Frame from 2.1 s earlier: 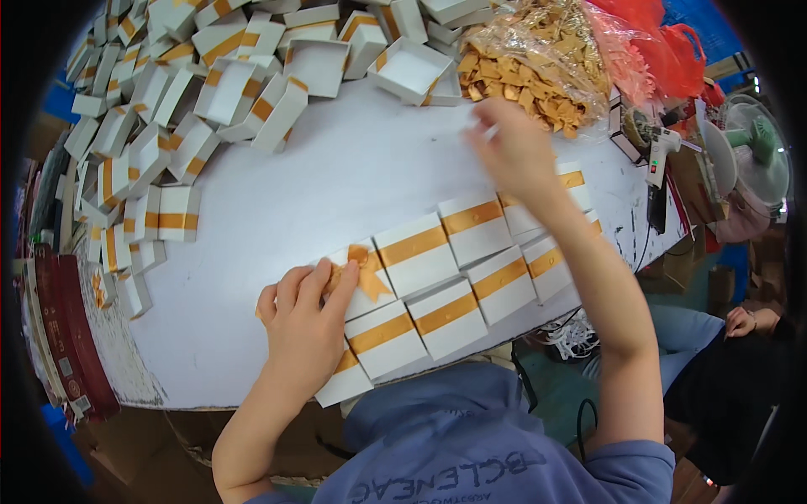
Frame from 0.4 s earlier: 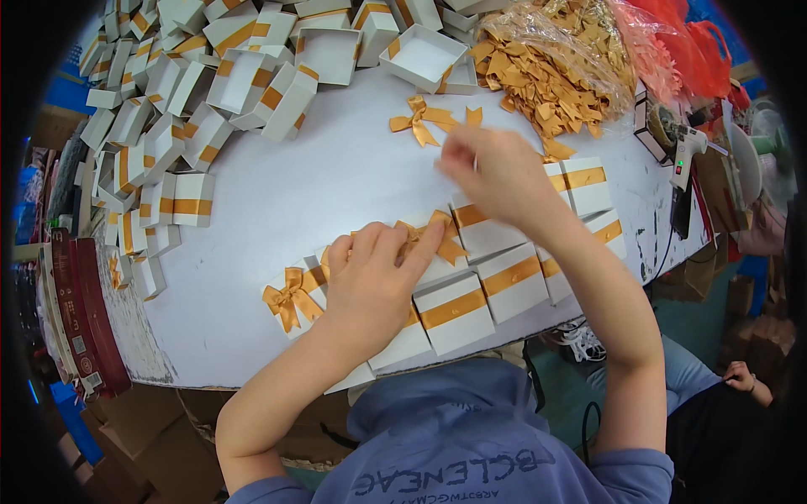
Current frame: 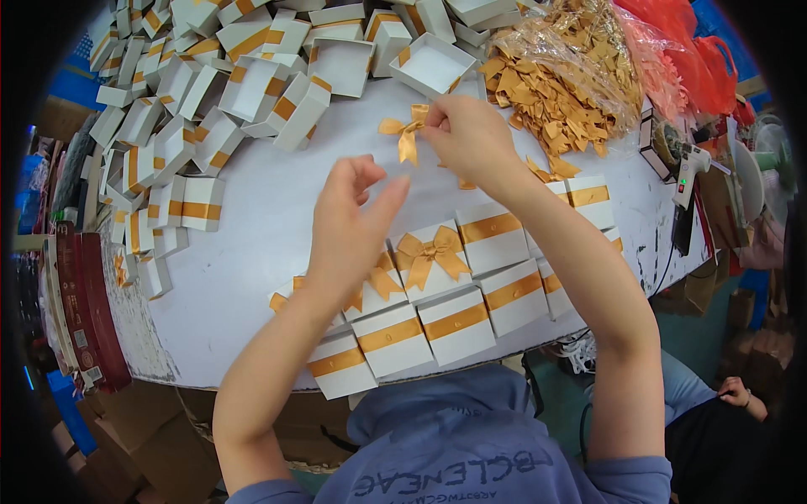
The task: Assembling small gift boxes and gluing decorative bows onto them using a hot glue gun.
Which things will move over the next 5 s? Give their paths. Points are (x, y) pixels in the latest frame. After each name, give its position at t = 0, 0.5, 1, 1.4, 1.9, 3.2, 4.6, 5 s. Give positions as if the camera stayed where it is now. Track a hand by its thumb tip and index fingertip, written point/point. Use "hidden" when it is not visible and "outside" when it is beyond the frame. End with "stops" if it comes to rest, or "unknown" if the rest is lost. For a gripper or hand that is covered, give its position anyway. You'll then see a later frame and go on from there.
gold ribbon bow: (409, 130) (486, 220) (493, 224) (506, 225) (489, 219) stops
gold ribbon bow: (480, 154) (480, 154) (480, 154) (472, 156) (541, 175) (560, 201) hidden hidden
gold ribbon bow: hidden hidden hidden hidden hidden (556, 115) (595, 194) (600, 195)
left hand: (405, 193)/(392, 176) (464, 222)/(468, 202) (467, 248)/(481, 217) (461, 246)/(488, 214) (499, 164)/(473, 147) (510, 233)/(539, 204) (574, 208)/(582, 187) (566, 211)/(576, 197)
right hand: (432, 137)/(441, 134) (491, 206)/(498, 205) (500, 218)/(514, 217) (472, 168)/(480, 165) (531, 182)/(519, 170) (552, 120)/(558, 113) (592, 188)/(595, 191) (594, 170)/(599, 169)

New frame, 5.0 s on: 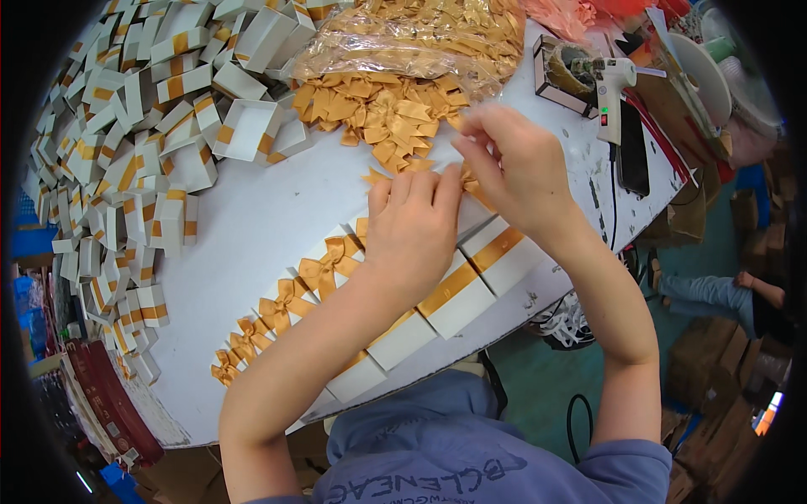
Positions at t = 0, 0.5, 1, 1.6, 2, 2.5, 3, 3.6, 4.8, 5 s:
gold ribbon bow: (468, 181) (451, 195) stops
gold ribbon bow: hidden (353, 139) (270, 393) (279, 400) (286, 400) (269, 406) stops
gold ribbon bow: hidden hidden hidden hidden hidden (345, 149) (261, 303) (303, 373) (292, 374) (292, 374)
gold ribbon bow: hidden hidden hidden hidden hidden hidden (303, 196) (303, 196) (252, 294) (258, 340)
left hand: (441, 212)/(450, 190) (336, 177)/(322, 169) (260, 401)/(250, 393) (280, 413)/(266, 403) (277, 419)/(274, 401) (252, 398)/(229, 379) (238, 326)/(223, 340) (293, 400)/(284, 387) (257, 324)/(244, 306) (270, 316)/(257, 319)
right hand: (459, 151)/(468, 145) (361, 140)/(377, 126) (258, 383)/(263, 374) (281, 396)/(287, 395) (290, 311)/(292, 301) (347, 153)/(361, 143) (274, 337)/(275, 314) (300, 373)/(307, 368) (284, 275)/(284, 273) (295, 327)/(290, 312)

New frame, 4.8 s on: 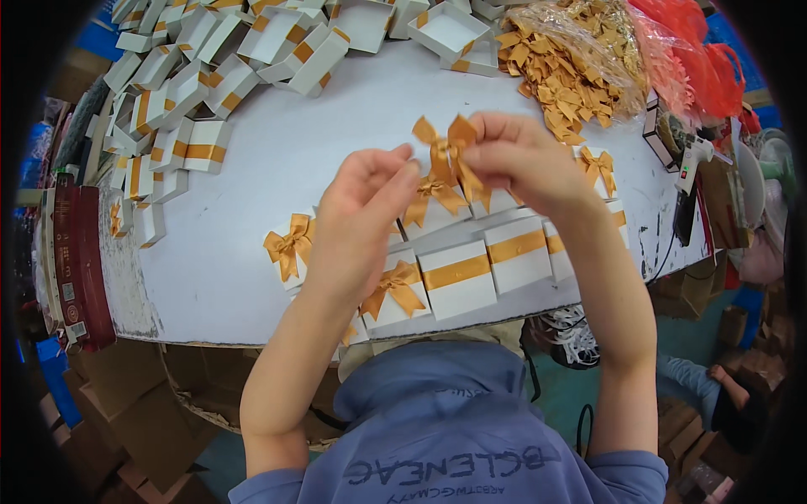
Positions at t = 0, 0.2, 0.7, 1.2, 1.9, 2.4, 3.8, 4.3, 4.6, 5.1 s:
gold ribbon bow: (446, 146) (453, 187) (456, 277) (466, 270) (475, 270) stops
gold ribbon bow: hidden hidden hidden hidden (525, 117) (518, 249) (525, 246) stops
gold ribbon bow: hidden hidden hidden hidden hidden hidden (601, 158) (636, 226) (640, 232) (643, 235)
left hand: (413, 185)/(399, 162) (434, 183)/(410, 182) (434, 282)/(442, 256) (431, 299)/(446, 267) (515, 179)/(486, 158) (500, 256)/(507, 244) (556, 172)/(539, 147) (588, 235)/(564, 180) (581, 241)/(579, 183) (579, 245)/(594, 201)
right hand: (466, 153)/(460, 153) (468, 202)/(458, 188) (466, 257)/(476, 260) (478, 245)/(491, 242) (536, 137)/(542, 143) (528, 232)/(530, 234) (578, 159)/(567, 159) (603, 208)/(590, 209) (612, 215)/(598, 216) (617, 220)/(601, 216)

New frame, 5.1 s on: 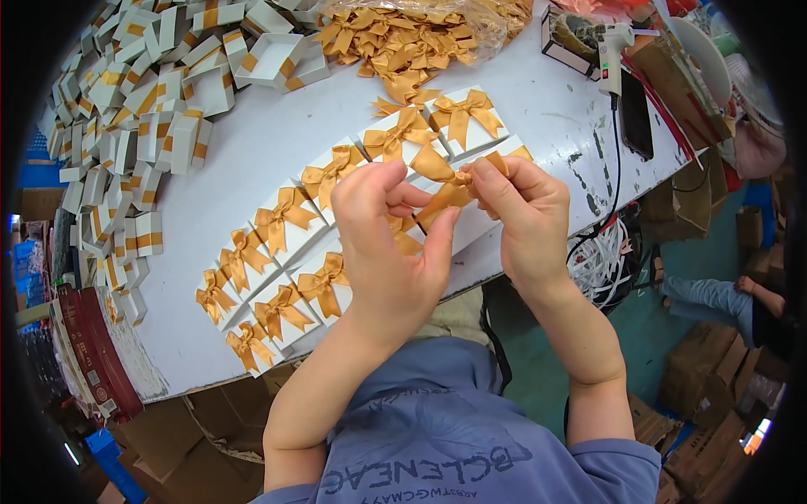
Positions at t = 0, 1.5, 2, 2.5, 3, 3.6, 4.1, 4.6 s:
gold ribbon bow: (458, 179) (450, 197) stops
gold ribbon bow: hidden hidden (398, 57) (424, 107) (480, 185) (485, 204) (507, 221) (503, 169)
left hand: (445, 214)/(399, 163) (433, 245)/(439, 209) (452, 245)/(437, 188) (400, 107)/(382, 113) (476, 198)/(441, 181) (459, 213)/(446, 174) (495, 233)/(474, 212) (494, 191)/(497, 163)
right hand: (481, 165)/(464, 168) (461, 175)/(473, 170) (407, 61)/(412, 55) (445, 128)/(445, 132) (502, 178)/(491, 172) (501, 210)/(504, 170) (517, 217)/(512, 210) (506, 157)/(508, 157)

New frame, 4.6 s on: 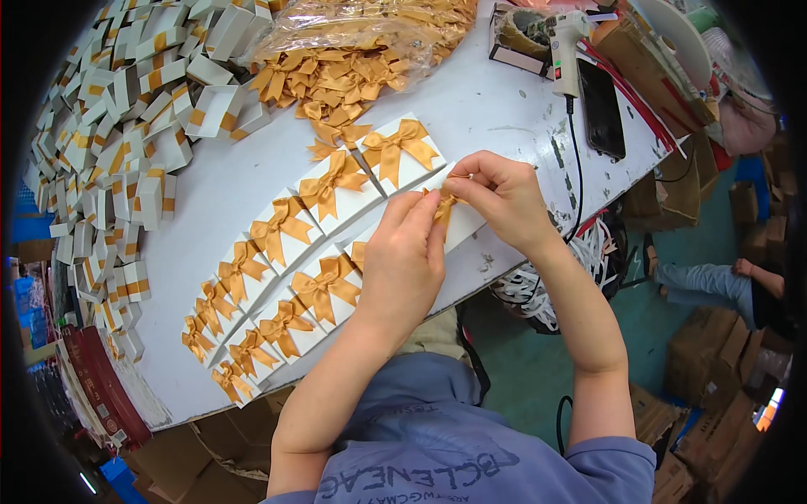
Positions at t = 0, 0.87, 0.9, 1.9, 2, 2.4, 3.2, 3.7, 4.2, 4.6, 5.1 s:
gold ribbon bow: (361, 255) hidden hidden (376, 248) (375, 250) (378, 251) (381, 246) (400, 245) stops
left hand: (437, 223)/(438, 194) (434, 246)/(439, 201) (434, 247)/(438, 203) (393, 272)/(379, 272) (393, 270)/(380, 275) (383, 269)/(368, 259) (382, 288)/(377, 256) (386, 291)/(386, 250) (342, 241)/(300, 187) unknown
right hand: (450, 183)/(454, 181) (448, 253)/(449, 192) (448, 255)/(450, 192) (419, 296)/(394, 247) (419, 296)/(394, 247) (422, 296)/(392, 246) (437, 287)/(415, 240) (422, 294)/(401, 232) (357, 240)/(330, 162) (378, 213)/(343, 145) (388, 155)/(385, 147)

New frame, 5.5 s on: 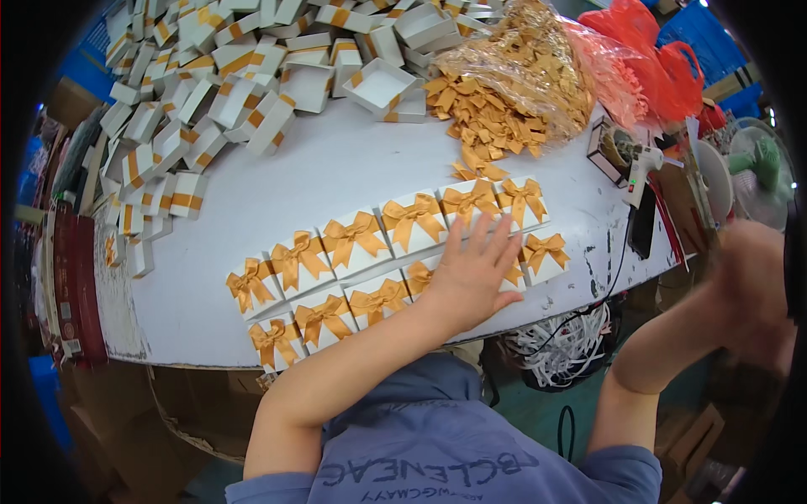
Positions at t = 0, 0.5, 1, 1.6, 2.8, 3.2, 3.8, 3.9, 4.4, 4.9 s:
white gift box lid with gold bow: (253, 286) (253, 286) (253, 286) (253, 286) (261, 285) (211, 289) (108, 294) (115, 292) stops
left hand: (518, 299)/(518, 240) (466, 292)/(437, 222) (463, 291)/(438, 222) (328, 293)/(285, 238) (296, 307)/(261, 254) (230, 306)/(196, 274) (143, 264)/(116, 243) (220, 298)/(187, 246) (360, 305)/(327, 231) (378, 337)/(353, 261)
right hand: (728, 326)/(718, 300) (444, 208)/(446, 199) (696, 340)/(668, 363) (344, 288)/(329, 217) (266, 244)/(273, 249) unknown

